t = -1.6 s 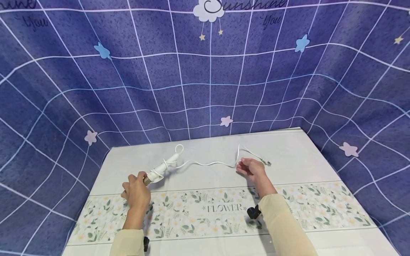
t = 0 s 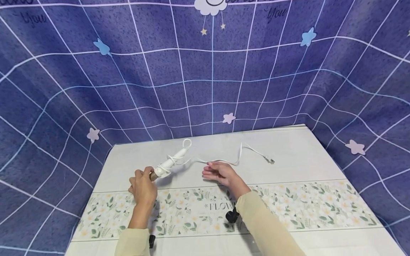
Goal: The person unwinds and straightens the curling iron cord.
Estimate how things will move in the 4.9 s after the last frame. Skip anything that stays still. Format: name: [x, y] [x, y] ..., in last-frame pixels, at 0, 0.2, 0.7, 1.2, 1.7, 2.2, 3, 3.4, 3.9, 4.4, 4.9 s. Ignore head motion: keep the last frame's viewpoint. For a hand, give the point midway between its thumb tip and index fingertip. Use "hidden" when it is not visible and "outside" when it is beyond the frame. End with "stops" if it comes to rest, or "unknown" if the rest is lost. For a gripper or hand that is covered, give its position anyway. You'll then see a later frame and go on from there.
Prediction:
white curling iron with cord: [164, 168] [165, 168] [169, 168] [172, 170] [172, 172] [169, 177] [154, 181] [150, 184] [139, 184] [137, 182] [138, 180]
left hand: [148, 175] [149, 175] [154, 176] [158, 178] [157, 179] [153, 183] [140, 185] [134, 189] [125, 192] stops
right hand: [204, 163] [200, 163] [192, 161] [190, 159] [193, 154] [206, 145] [222, 135] [230, 134] [234, 137] [221, 140] [212, 145]

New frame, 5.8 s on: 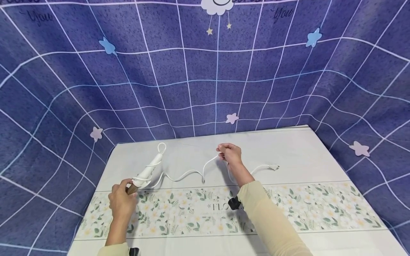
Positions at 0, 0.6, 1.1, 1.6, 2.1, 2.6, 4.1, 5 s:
white curling iron with cord: [142, 178] [148, 171] [155, 165] [159, 162] [162, 160] [166, 160] [173, 170] [153, 179]
left hand: [128, 187] [133, 181] [142, 174] [146, 171] [149, 168] [153, 169] [160, 178] [142, 187]
right hand: [214, 146] [206, 144] [195, 153] [188, 160] [177, 169] [174, 172] [194, 153] [218, 141]

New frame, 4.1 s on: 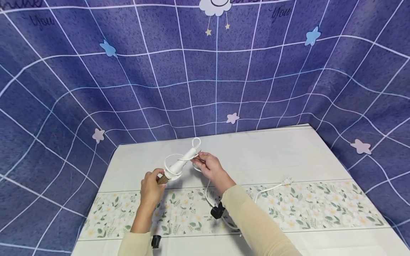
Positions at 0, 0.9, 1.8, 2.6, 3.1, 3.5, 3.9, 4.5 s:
white curling iron with cord: [174, 170] [155, 180] [138, 190] [125, 195] [122, 196] [121, 194] [118, 198] [113, 196]
left hand: [161, 178] [143, 188] [126, 197] [109, 201] [105, 198] [103, 197] [99, 202] [97, 205]
right hand: [195, 153] [218, 141] [232, 135] [242, 131] [251, 125] [257, 124] [261, 124] [251, 131]

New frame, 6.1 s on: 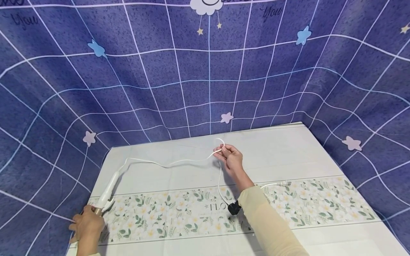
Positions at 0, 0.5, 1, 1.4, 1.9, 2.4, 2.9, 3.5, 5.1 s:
left hand: [90, 214] [88, 214] [89, 214] [90, 215] [93, 209] [97, 204] stops
right hand: [217, 147] [210, 151] [210, 158] [224, 159] [240, 165] [255, 182] [252, 192] [258, 180] unknown

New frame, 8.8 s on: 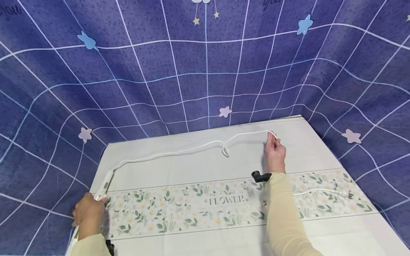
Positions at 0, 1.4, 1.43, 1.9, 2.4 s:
right hand: [274, 138] [286, 144] [286, 144] [281, 143] unknown

